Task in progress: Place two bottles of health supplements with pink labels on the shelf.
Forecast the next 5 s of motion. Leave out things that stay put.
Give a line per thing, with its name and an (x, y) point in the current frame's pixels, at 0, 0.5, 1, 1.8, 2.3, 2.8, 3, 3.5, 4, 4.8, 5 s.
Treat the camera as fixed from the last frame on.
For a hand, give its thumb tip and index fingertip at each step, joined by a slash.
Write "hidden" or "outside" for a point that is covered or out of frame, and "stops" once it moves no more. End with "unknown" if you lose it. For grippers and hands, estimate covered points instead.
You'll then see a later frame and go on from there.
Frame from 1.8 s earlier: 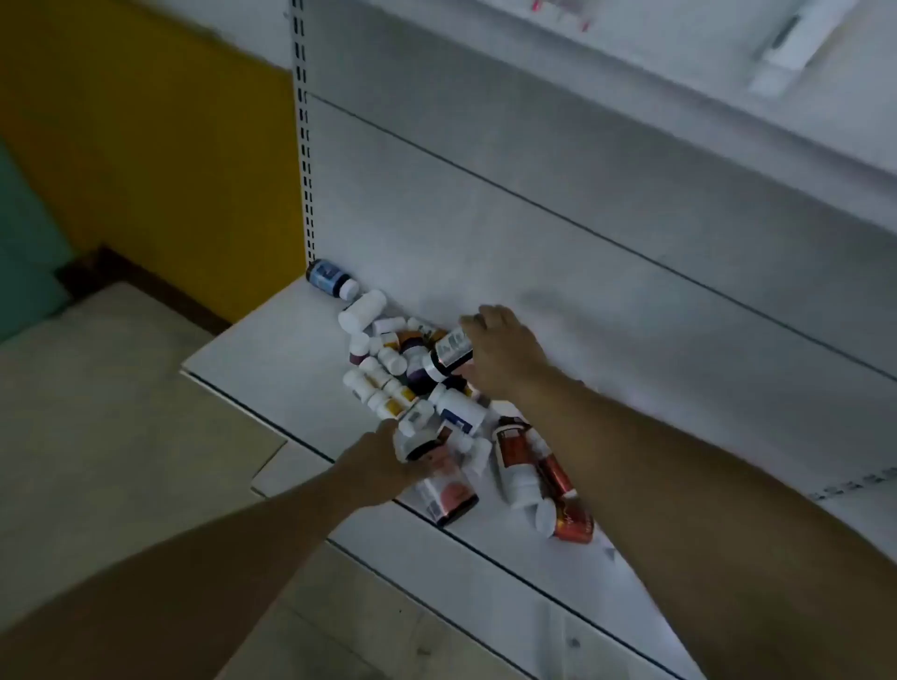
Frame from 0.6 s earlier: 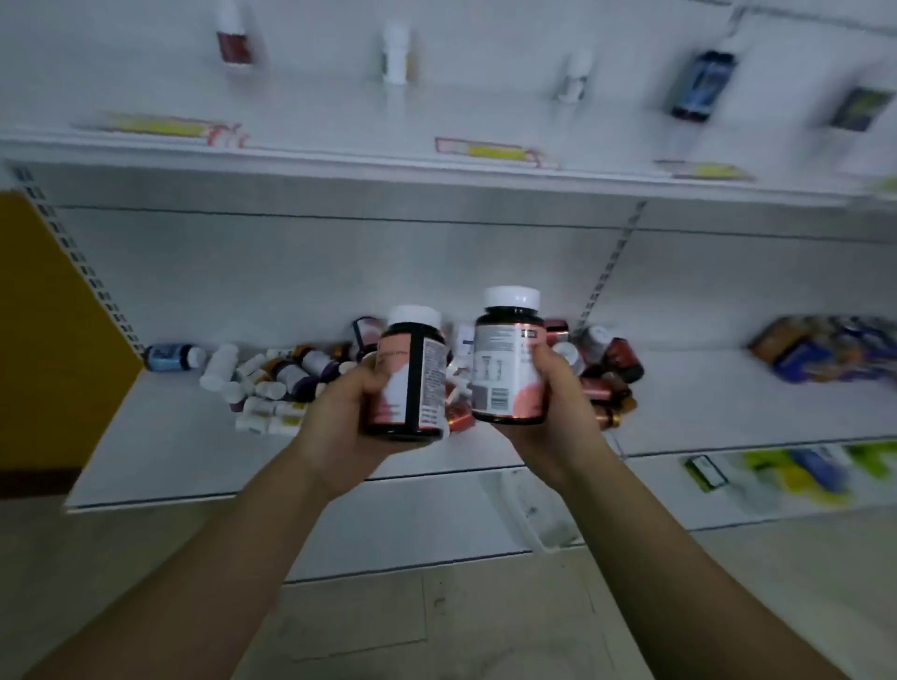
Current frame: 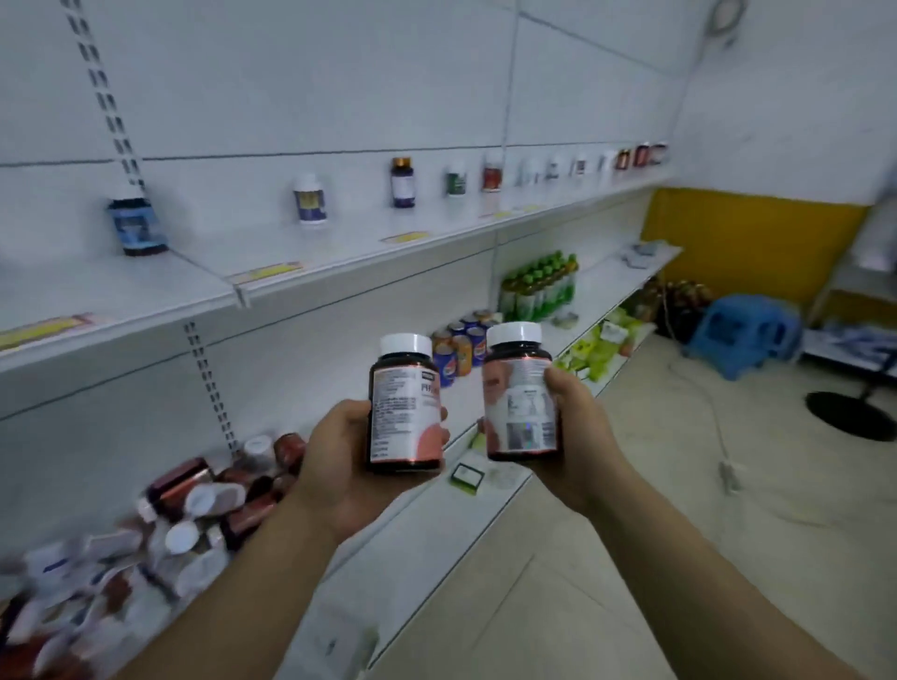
pink-label supplement bottle: (405, 404) (613, 292) (674, 235) (766, 206) (761, 180) (765, 170) (753, 165) (725, 149) (706, 152) (684, 150) (681, 150)
pink-label supplement bottle: (519, 391) (671, 305) (725, 244) (808, 203) (793, 181) (787, 170) (774, 163) (739, 146) (707, 144) (680, 148) (677, 148)
left hand: (387, 402)/(433, 396) (599, 281)/(620, 296) (669, 233)/(679, 234) (764, 206)/(764, 194) (762, 186)/(761, 171) (765, 177)/(762, 161) (753, 170)/(748, 156) (725, 152)/(717, 142) (700, 157)/(695, 145) (679, 156)/(673, 144) (676, 156)/(670, 142)
right hand: (533, 370)/(504, 375) (691, 274)/(661, 287) (719, 233)/(720, 233) (815, 186)/(800, 195) (795, 166)/(789, 175) (782, 166)/(786, 163) (772, 161)/(775, 155) (734, 144)/(734, 139) (695, 142)/(692, 140) (668, 150)/(665, 139) (665, 151)/(661, 139)

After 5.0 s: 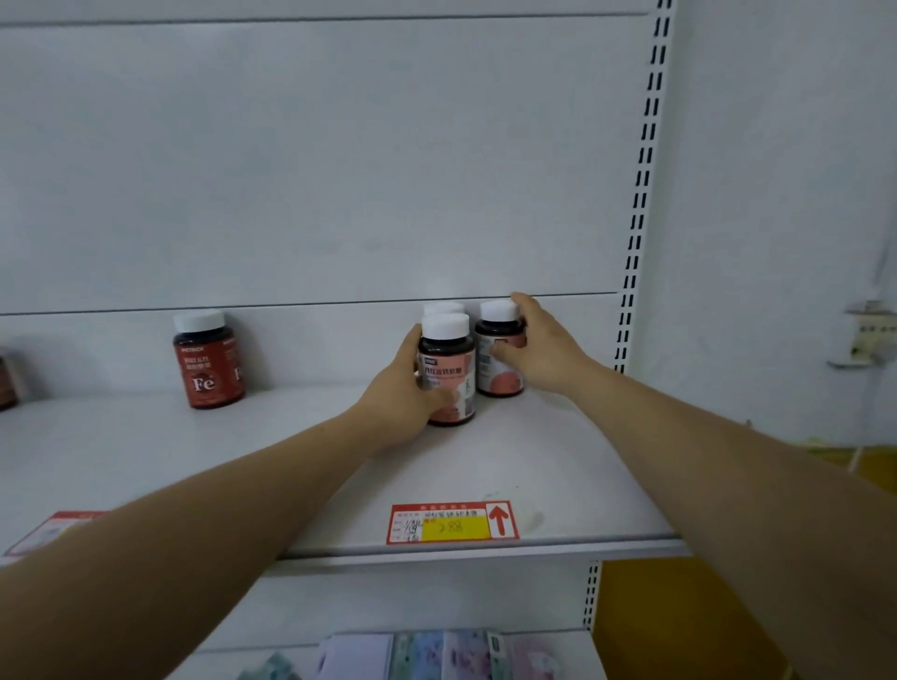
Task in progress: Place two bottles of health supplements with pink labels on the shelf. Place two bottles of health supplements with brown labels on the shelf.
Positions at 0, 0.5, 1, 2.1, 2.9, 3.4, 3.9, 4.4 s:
left hand: (455, 389)/(434, 319) (367, 392)/(351, 344) outside unknown
right hand: (487, 347)/(511, 293) (410, 281)/(437, 248) outside unknown

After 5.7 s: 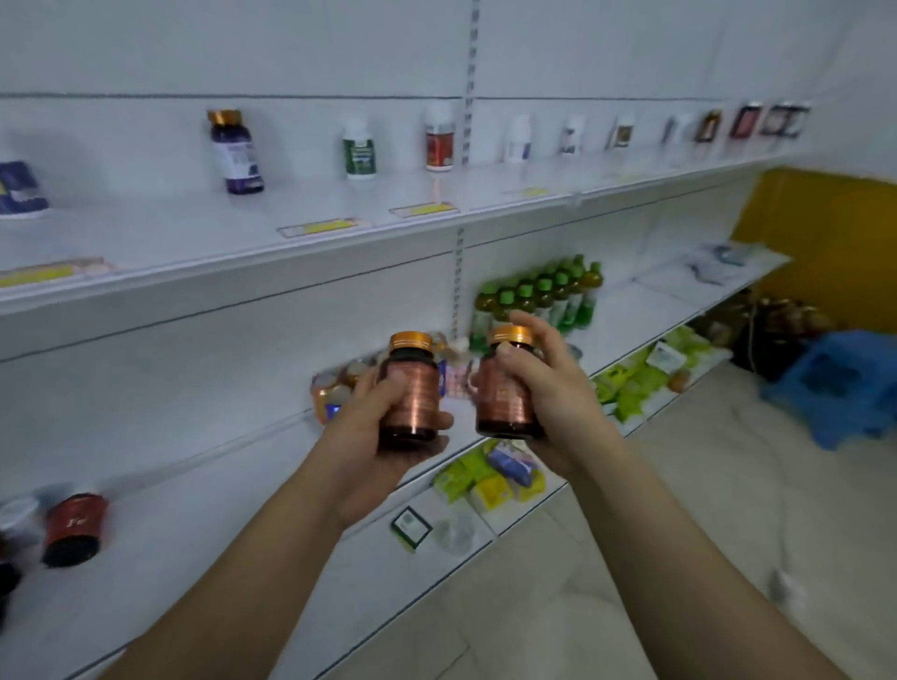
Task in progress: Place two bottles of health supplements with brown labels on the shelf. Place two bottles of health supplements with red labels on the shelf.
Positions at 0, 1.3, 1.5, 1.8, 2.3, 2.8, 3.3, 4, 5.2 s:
brown-label bottle with gold cap: (409, 391) (795, 188) (842, 181) (884, 157) (814, 128) (756, 125) (742, 131) (716, 131) hidden
brown-label bottle with gold cap: (509, 383) (849, 180) (892, 177) outside (825, 127) (736, 126) (722, 132) (701, 130) hidden
left hand: (399, 365)/(430, 369) (792, 168)/(810, 160) (842, 164)/(863, 158) (883, 141)/outside (819, 113)/(828, 117) (771, 123)/(767, 111) (757, 134)/(750, 105) (734, 131)/(715, 108) (770, 282)/(750, 280)
right hand: (492, 349)/(500, 314) (863, 153)/(860, 139) outside outside (839, 104)/(830, 103) (753, 108)/(750, 103) (743, 129)/(736, 110) (721, 128)/(716, 104) (757, 245)/(711, 236)

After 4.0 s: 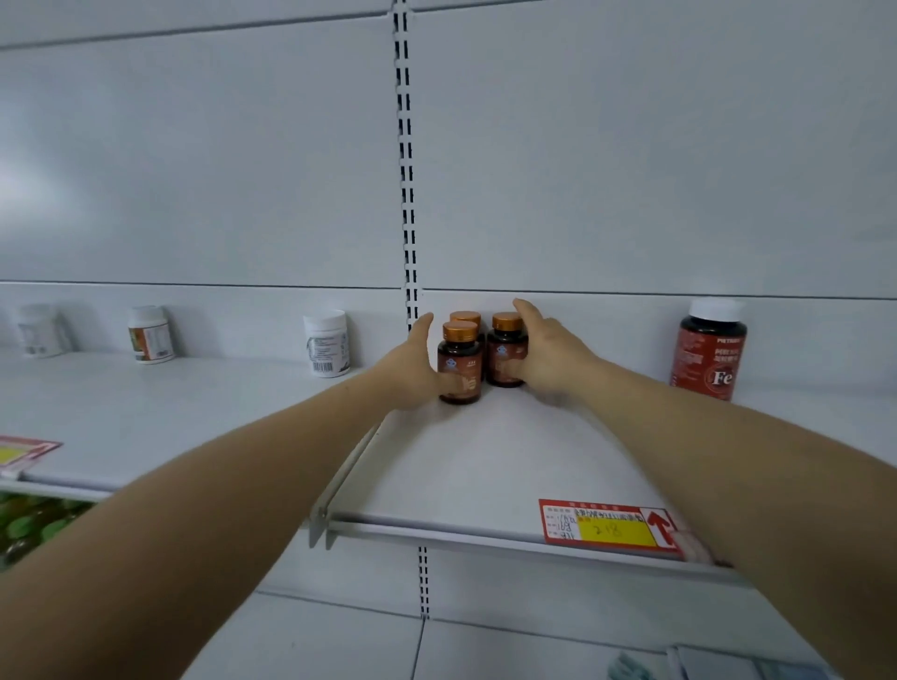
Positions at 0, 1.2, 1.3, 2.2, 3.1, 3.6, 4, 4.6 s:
left hand: (467, 378)/(428, 311) outside outside outside outside outside outside outside
right hand: (499, 359)/(517, 299) outside outside outside outside outside outside outside

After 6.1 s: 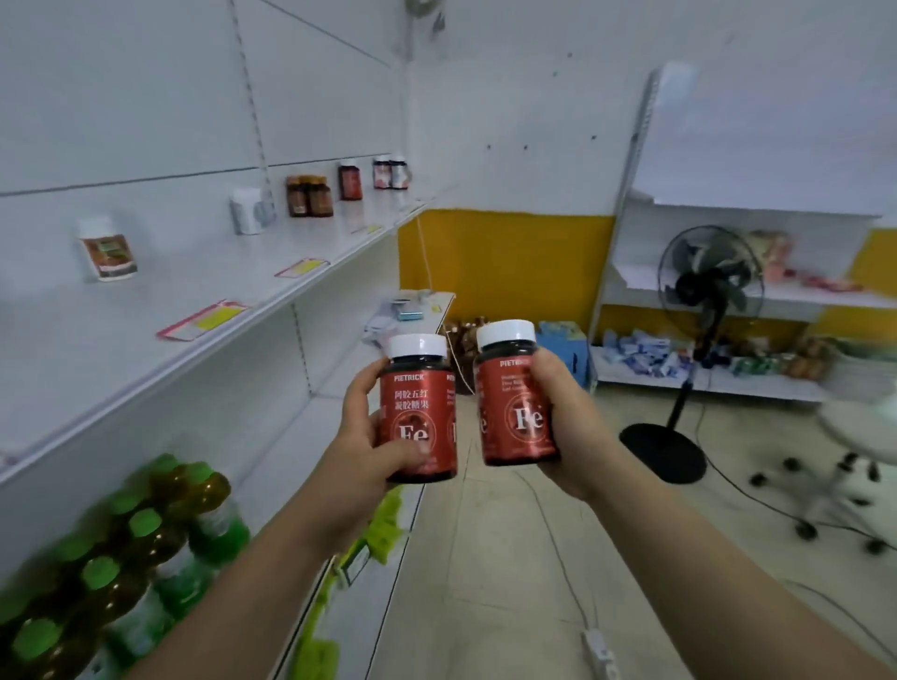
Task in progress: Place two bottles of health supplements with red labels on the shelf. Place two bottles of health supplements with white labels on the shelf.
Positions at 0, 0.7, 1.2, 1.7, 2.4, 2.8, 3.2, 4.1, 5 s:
red-label Fe supplement bottle: (418, 408) (477, 228) (464, 188) (441, 163) (392, 177) (378, 175) (380, 176) hidden hidden
red-label Fe supplement bottle: (514, 394) (511, 224) (490, 186) (449, 162) (391, 173) (372, 173) (373, 173) hidden hidden
left hand: (430, 456)/(399, 358) (486, 243)/(466, 206) (467, 199)/(452, 171) (446, 171)/(422, 150) (393, 190)/(370, 168) (378, 189)/(355, 167) (384, 176)/(358, 161) (480, 361)/(464, 381) unknown
right hand: (513, 358)/(498, 353) (509, 208)/(509, 196) (487, 172)/(488, 168) (442, 153)/(438, 148) (379, 169)/(372, 159) (363, 173)/(349, 155) (367, 144)/(351, 133) (460, 355)/(410, 371) unknown

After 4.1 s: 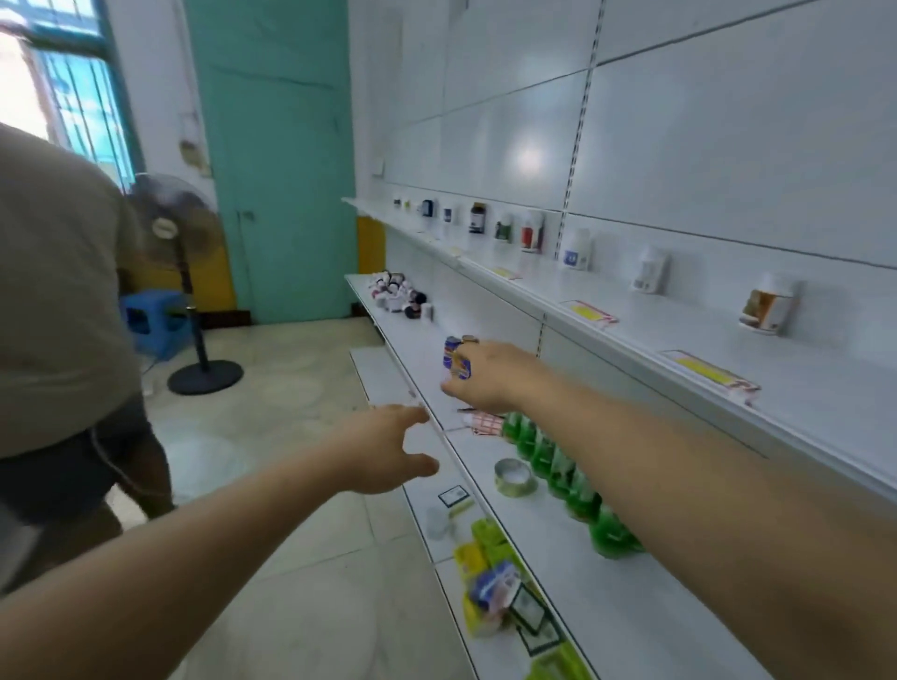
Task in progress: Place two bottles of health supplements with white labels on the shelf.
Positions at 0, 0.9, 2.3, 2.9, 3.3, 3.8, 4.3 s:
white-label supplement bottle: hidden (380, 300) (380, 300) (377, 289) (367, 263) (365, 249) (367, 244)
white-label supplement bottle: hidden hidden (391, 286) (396, 291) (376, 269) (363, 251) (362, 250)
left hand: (442, 459)/(430, 409) (366, 295)/(365, 285) (369, 289)/(378, 285) (376, 289)/(378, 284) (363, 261)/(367, 263) (362, 248)/(369, 249) (369, 242)/(368, 246)
right hand: (436, 383)/(458, 362) (373, 278)/(386, 273) (387, 288)/(396, 290) (390, 292)/(400, 290) (376, 267)/(383, 266) (367, 249)/(375, 241) (373, 240)/(377, 242)

